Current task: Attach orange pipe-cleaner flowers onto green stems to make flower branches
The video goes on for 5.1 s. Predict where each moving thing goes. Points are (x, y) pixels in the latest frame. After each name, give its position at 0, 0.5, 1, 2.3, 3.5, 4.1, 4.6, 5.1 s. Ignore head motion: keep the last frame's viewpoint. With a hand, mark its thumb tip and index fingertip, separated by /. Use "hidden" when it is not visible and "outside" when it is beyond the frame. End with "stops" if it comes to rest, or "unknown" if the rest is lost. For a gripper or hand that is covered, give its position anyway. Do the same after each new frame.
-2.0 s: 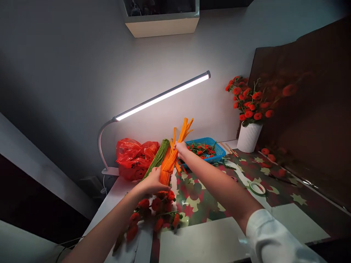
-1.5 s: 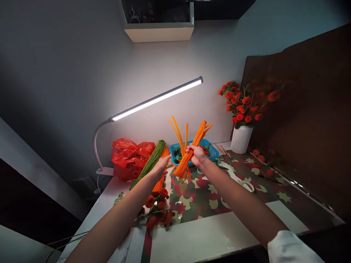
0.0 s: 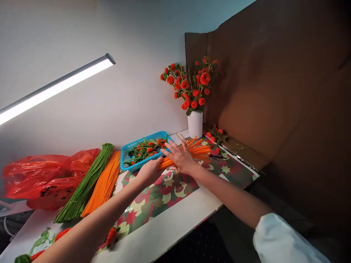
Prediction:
small bunch of orange pipe cleaners: (181, 155) (166, 162) (161, 164) (161, 165) (160, 161) stops
left hand: (163, 167)/(163, 166) (153, 172)/(151, 172) (173, 164)/(173, 159) (179, 158)/(180, 158) (179, 163)/(179, 162) stops
right hand: (174, 159)/(165, 153) (188, 152)/(185, 153) (184, 157)/(182, 153) (188, 148)/(186, 150) (181, 160)/(180, 163) (180, 160)/(180, 164) (180, 161)/(178, 165) (181, 162)/(176, 163)

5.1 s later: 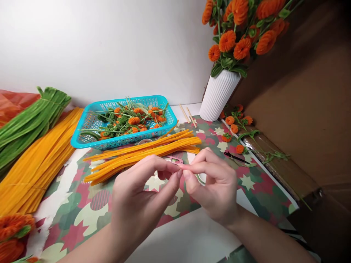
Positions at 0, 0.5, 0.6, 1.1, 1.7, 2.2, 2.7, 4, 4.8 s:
small bunch of orange pipe cleaners: (143, 153) (143, 153) (143, 153) (143, 153) (143, 153) (135, 158) (132, 158) (140, 159) (138, 158)
left hand: (176, 173)/(178, 176) (173, 168)/(171, 176) (171, 168)/(171, 174) (182, 173)/(179, 183) (188, 192)/(186, 193) (143, 162)/(152, 160) (140, 148)/(147, 150) (148, 159)/(153, 160) (148, 159)/(155, 156)
right hand: (186, 173)/(177, 174) (187, 164)/(180, 167) (187, 165)/(180, 168) (186, 171)/(190, 183) (196, 150)/(205, 162) (203, 142)/(207, 147) (206, 138)/(212, 147) (176, 134)/(178, 132) (201, 88)/(191, 90)

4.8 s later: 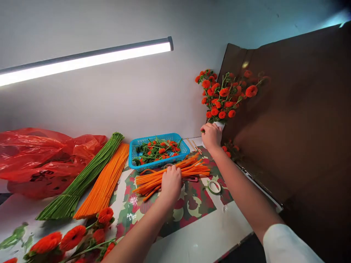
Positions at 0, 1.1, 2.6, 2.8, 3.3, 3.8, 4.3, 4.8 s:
small bunch of orange pipe cleaners: (171, 174) (174, 181) stops
pair of orange pipe cleaners: hidden (202, 196) (169, 189) (171, 188) (170, 192) (170, 196) (174, 204) (180, 203)
left hand: (175, 176)/(178, 175) (212, 183)/(211, 197) (168, 192)/(169, 203) (167, 196)/(174, 196) (169, 193)/(169, 200) (170, 196)/(171, 197) (173, 206)/(172, 211) (179, 207)/(173, 218)
right hand: (206, 131)/(200, 132) (204, 144)/(196, 145) (175, 182)/(177, 186) (174, 187)/(176, 191) (173, 195)/(172, 195) (174, 198)/(174, 202) (175, 208)/(181, 208) (184, 198)/(185, 205)

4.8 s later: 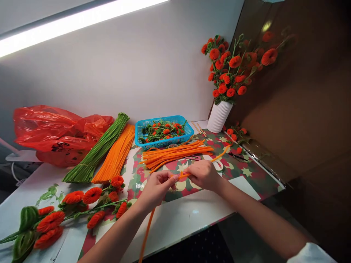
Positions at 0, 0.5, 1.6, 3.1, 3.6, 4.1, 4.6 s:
pair of orange pipe cleaners: (182, 175) (179, 178) (172, 171) (176, 178) (183, 185) (182, 184) (185, 183)
left hand: (181, 178)/(176, 187) (177, 179)/(175, 185) (173, 172)/(174, 171) (177, 178)/(173, 185) (180, 187)/(181, 193) (182, 182)/(175, 193) (182, 186)/(182, 189)
right hand: (186, 172)/(187, 178) (183, 178)/(185, 183) (177, 171)/(179, 177) (178, 178)/(184, 180) (184, 182)/(188, 191) (186, 185)/(186, 188) (189, 183)/(192, 187)

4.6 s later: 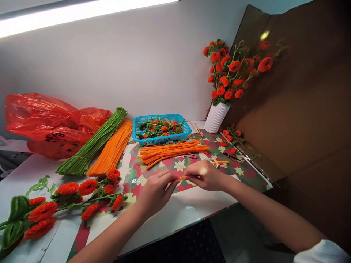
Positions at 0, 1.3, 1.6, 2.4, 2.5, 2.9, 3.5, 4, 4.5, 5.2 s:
pair of orange pipe cleaners: (182, 178) (179, 180) (179, 182) (184, 181) (183, 182) (183, 182) (181, 181) (179, 178) (177, 196) (127, 218)
left hand: (178, 181)/(178, 184) (177, 179)/(173, 187) (175, 180)/(175, 184) (177, 184)/(180, 184) (176, 183)/(179, 184) (180, 184)/(176, 192) (173, 185)/(180, 182) (177, 180)/(172, 189) (176, 198)/(173, 205) unknown
right hand: (185, 178)/(188, 182) (186, 180)/(188, 184) (185, 183)/(188, 186) (190, 183)/(194, 187) (190, 183)/(195, 187) (190, 180)/(191, 184) (184, 182)/(188, 187) (183, 177)/(188, 181) (186, 190)/(184, 189) (187, 161)/(180, 154)

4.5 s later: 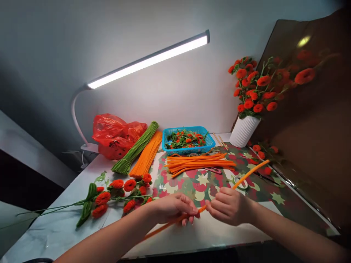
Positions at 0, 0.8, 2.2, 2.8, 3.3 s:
pair of orange pipe cleaners: (202, 209) (158, 218) stops
bundle of green pipe cleaners: (137, 148) hidden (161, 206) (159, 205) (168, 209)
right hand: (210, 206)/(208, 204) (211, 174)/(204, 166) (215, 174)/(221, 175) (215, 179)/(216, 183) (220, 176)/(222, 180)

